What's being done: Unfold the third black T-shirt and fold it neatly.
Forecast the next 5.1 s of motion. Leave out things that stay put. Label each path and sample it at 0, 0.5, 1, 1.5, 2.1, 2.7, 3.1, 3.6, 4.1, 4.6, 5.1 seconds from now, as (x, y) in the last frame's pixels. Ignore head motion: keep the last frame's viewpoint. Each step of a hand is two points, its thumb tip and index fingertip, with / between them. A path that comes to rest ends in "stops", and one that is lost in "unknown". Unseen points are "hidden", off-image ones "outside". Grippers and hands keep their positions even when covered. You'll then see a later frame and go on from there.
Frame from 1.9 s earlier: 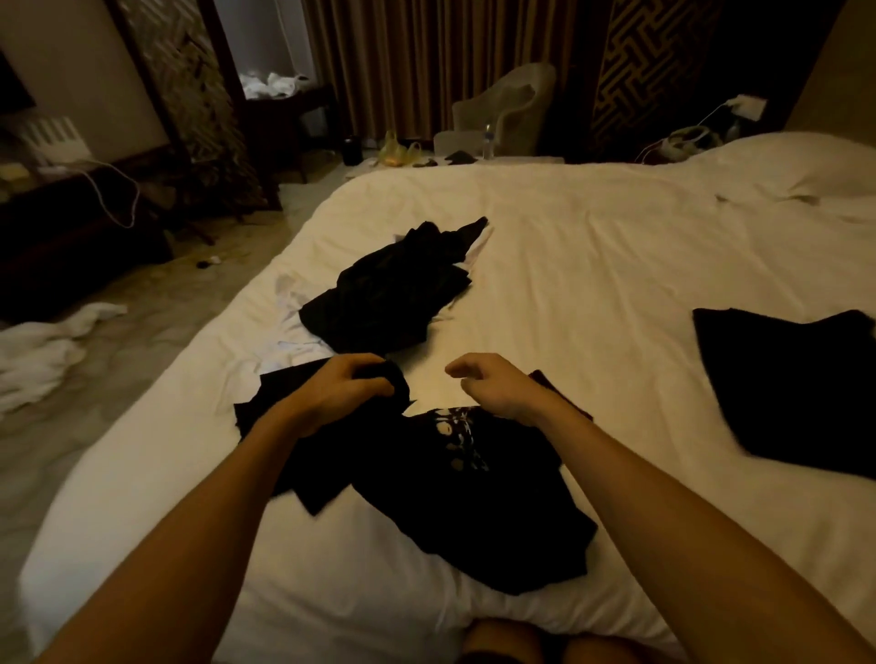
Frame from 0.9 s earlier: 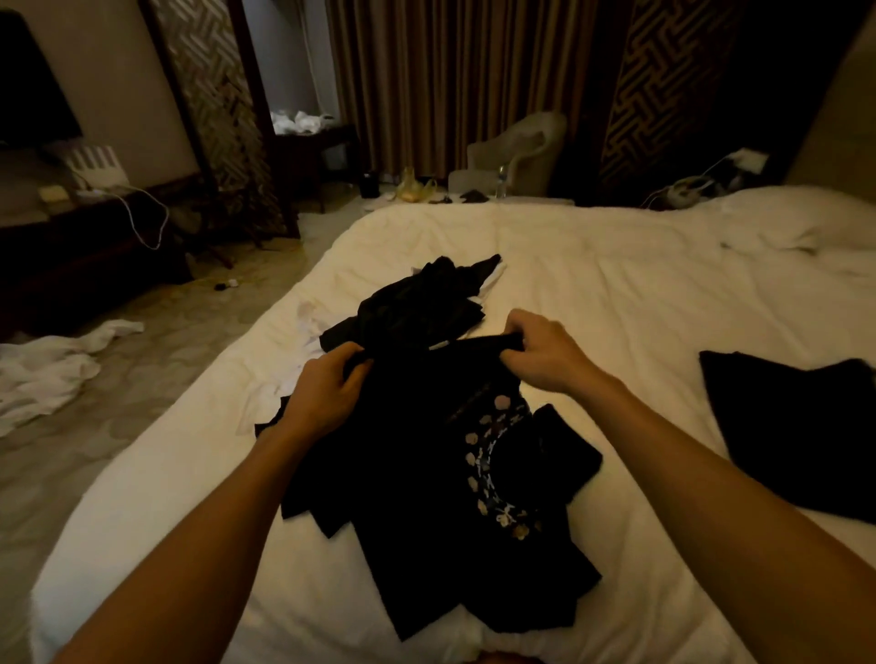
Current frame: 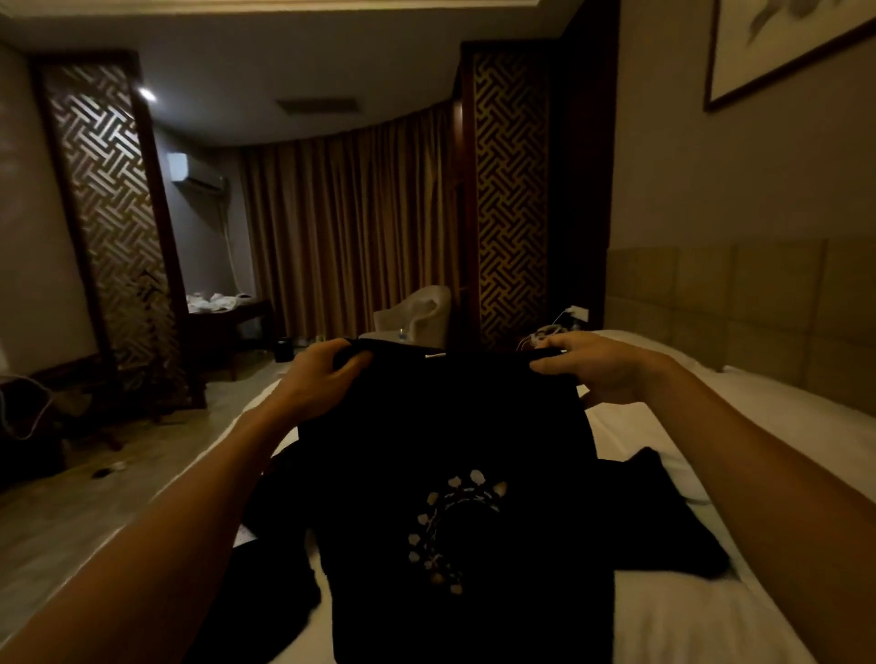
black T-shirt with circular print: (458, 513) (437, 513) (413, 511) (397, 434) (433, 470) (439, 641) (440, 595) (437, 608) (440, 568) (440, 574) (451, 557)
left hand: (365, 352)/(369, 360) (330, 361)/(337, 362) (316, 355)/(317, 350) (286, 217)/(281, 212) (308, 242)/(303, 230) (376, 499)/(371, 505) (383, 461)/(382, 461) (394, 478)/(378, 469) (553, 531)/(550, 518) (572, 536)/(568, 530) (605, 505)/(601, 509)
right hand: (536, 367)/(526, 366) (537, 369)/(526, 362) (519, 377)/(505, 369) (510, 253)/(535, 215) (524, 272)/(546, 232) (481, 523)/(493, 494) (474, 482)/(482, 455) (474, 483)/(477, 458) (603, 498)/(606, 499) (606, 519)/(618, 524) (613, 473)/(618, 472)

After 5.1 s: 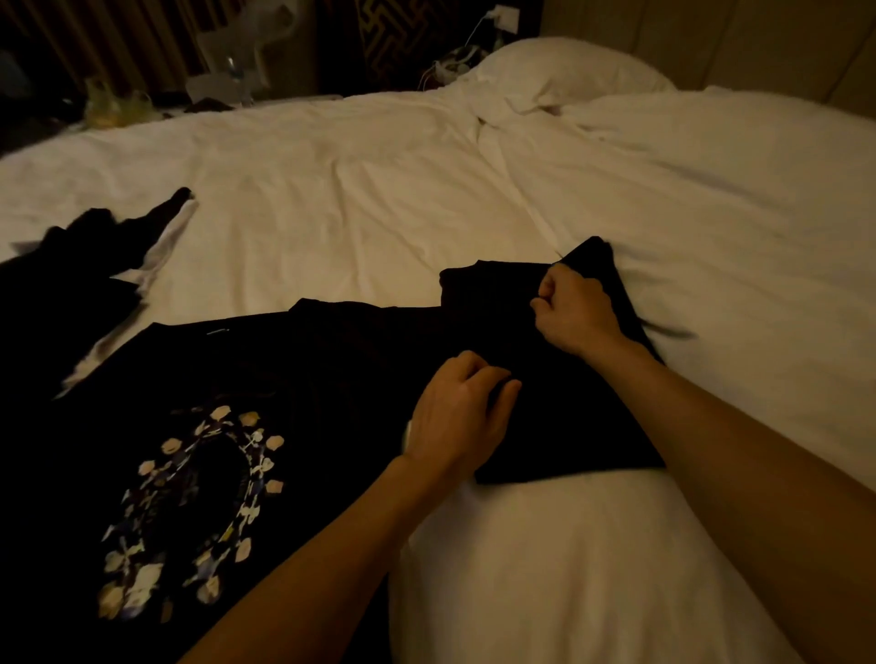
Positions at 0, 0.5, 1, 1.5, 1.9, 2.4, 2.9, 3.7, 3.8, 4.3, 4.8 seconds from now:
black T-shirt with circular print: (205, 527) (209, 522) (208, 523) (195, 565) (195, 565) (195, 565) (182, 578) (86, 581) (93, 567) (113, 551) (248, 504)
left hand: (516, 381)/(508, 376) (534, 390)/(520, 385) (534, 403)/(525, 395) (498, 367)/(488, 354) (122, 416)/(121, 405) outside outside outside outside outside outside
right hand: (536, 299)/(544, 297) (529, 311)/(535, 302) (529, 326)/(532, 319) (498, 305)/(514, 282) (207, 366)/(233, 331) outside outside outside outside outside (5, 444)/(35, 408)

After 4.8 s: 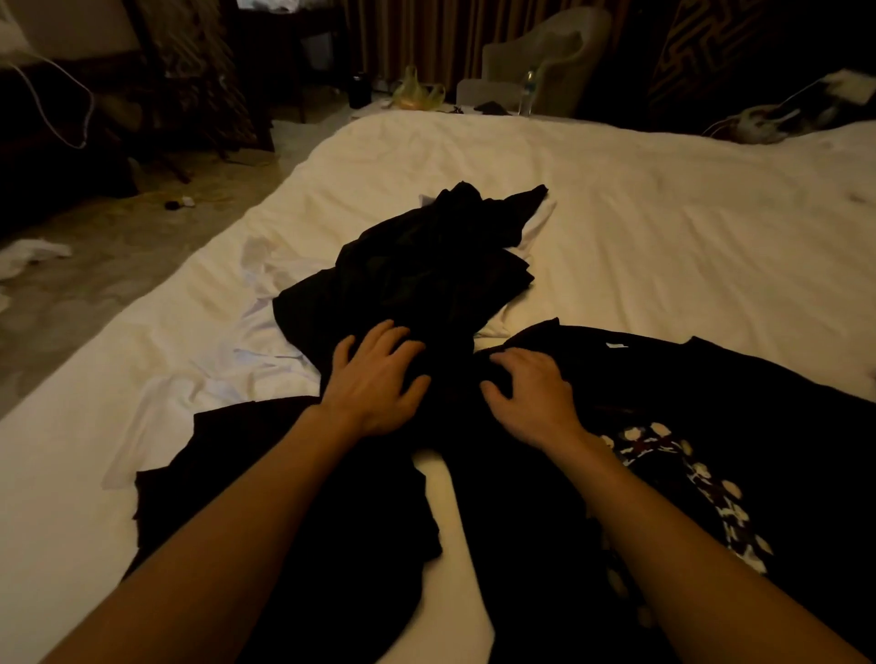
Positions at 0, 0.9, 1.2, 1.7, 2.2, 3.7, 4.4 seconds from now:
black T-shirt with circular print: (671, 534) (651, 583) (651, 583) (651, 583) (639, 584) outside outside
left hand: (428, 375)/(425, 340) (456, 396)/(427, 325) (533, 520)/(493, 419) outside outside outside outside
right hand: (482, 377)/(490, 352) (499, 385)/(526, 327) (590, 537)/(615, 436) outside outside outside outside

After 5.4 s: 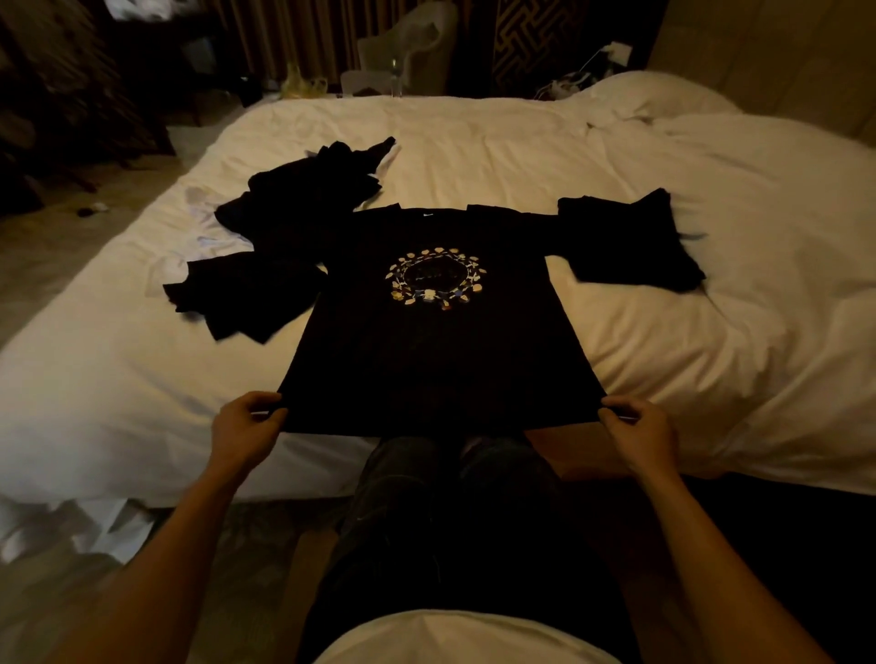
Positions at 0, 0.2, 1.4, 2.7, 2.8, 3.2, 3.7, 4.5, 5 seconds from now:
black T-shirt with circular print: (438, 318) (436, 317) (417, 275) (425, 256) (429, 261) (440, 293) stops
left hand: (283, 412)/(280, 400) (299, 391)/(286, 374) (251, 224)/(243, 221) (305, 157)/(304, 160) (329, 158)/(328, 159) (400, 178)/(396, 186) (388, 233)/(376, 218) (465, 199)/(455, 184) (573, 216)/(570, 209)
right hand: (600, 414)/(600, 405) (585, 397)/(587, 388) (261, 253)/(259, 243) (335, 199)/(342, 204) (358, 204)/(365, 209) (409, 242)/(415, 243) (394, 245)/(405, 233) (487, 218)/(495, 210) (601, 242)/(612, 253)

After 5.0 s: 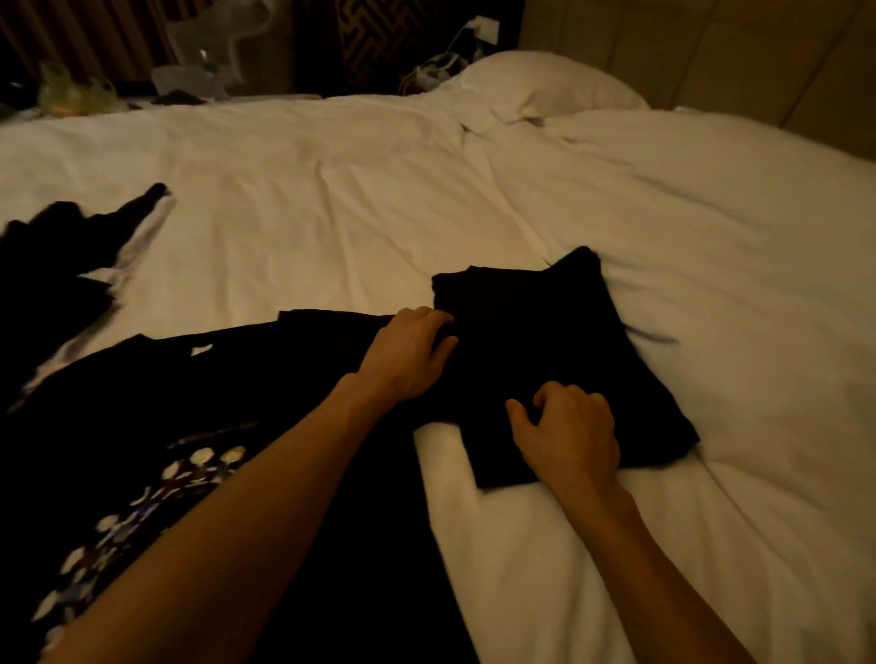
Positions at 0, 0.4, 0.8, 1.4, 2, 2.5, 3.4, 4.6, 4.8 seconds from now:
black T-shirt with circular print: (205, 541) (246, 492) (240, 487) (227, 548) (238, 585) (238, 585) (238, 585) (220, 633) outside
left hand: (455, 337)/(450, 316) (499, 329)/(504, 308) (492, 305)/(499, 302) (291, 283)/(291, 283) (271, 399)/(268, 359) (277, 394)/(269, 352) outside outside outside
right hand: (513, 396)/(536, 407) (510, 398)/(539, 423) (514, 391)/(533, 409) (316, 374)/(341, 393) (266, 385)/(278, 354) (280, 391)/(310, 351) outside outside outside

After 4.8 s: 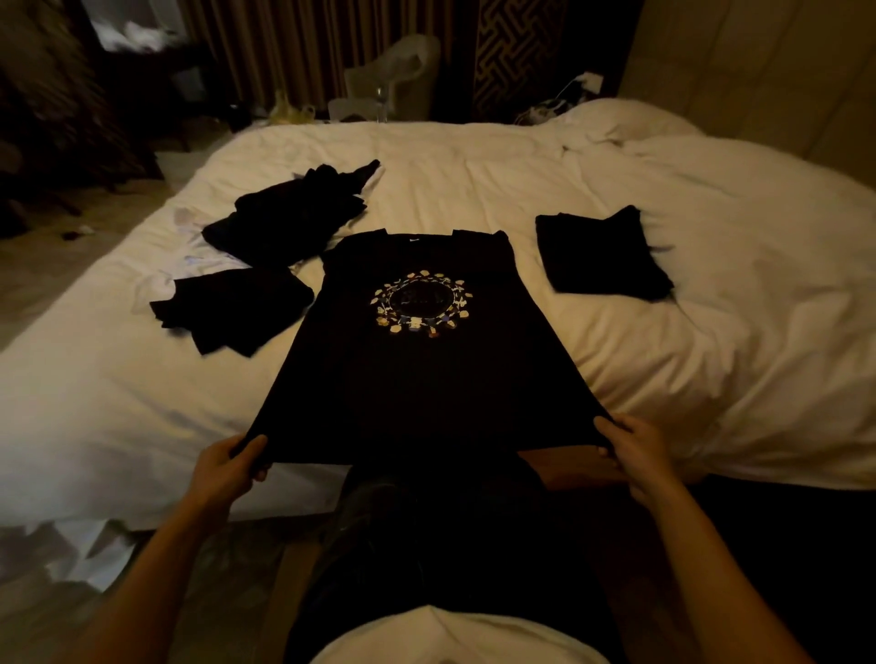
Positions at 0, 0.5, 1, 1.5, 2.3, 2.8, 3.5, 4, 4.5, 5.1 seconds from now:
black T-shirt with circular print: (424, 346) (423, 328) (429, 311) (428, 316) (428, 319) (431, 325) (437, 331) (430, 293) (432, 290) (437, 304)
left hand: (259, 442)/(268, 457) (254, 386)/(265, 378) (269, 284)/(274, 278) (288, 286)/(303, 268) (297, 239)/(304, 234) (315, 224)/(319, 219) (335, 224)/(319, 221) (320, 272)/(311, 283) (320, 289)/(319, 295) (306, 319)/(303, 321)
right hand: (596, 421)/(593, 424) (603, 359)/(602, 362) (589, 284)/(591, 277) (564, 264)/(567, 263) (555, 251)/(558, 250) (535, 231)/(538, 233) (512, 232)/(525, 225) (527, 278)/(532, 277) (536, 292)/(536, 294) (565, 306)/(568, 306)

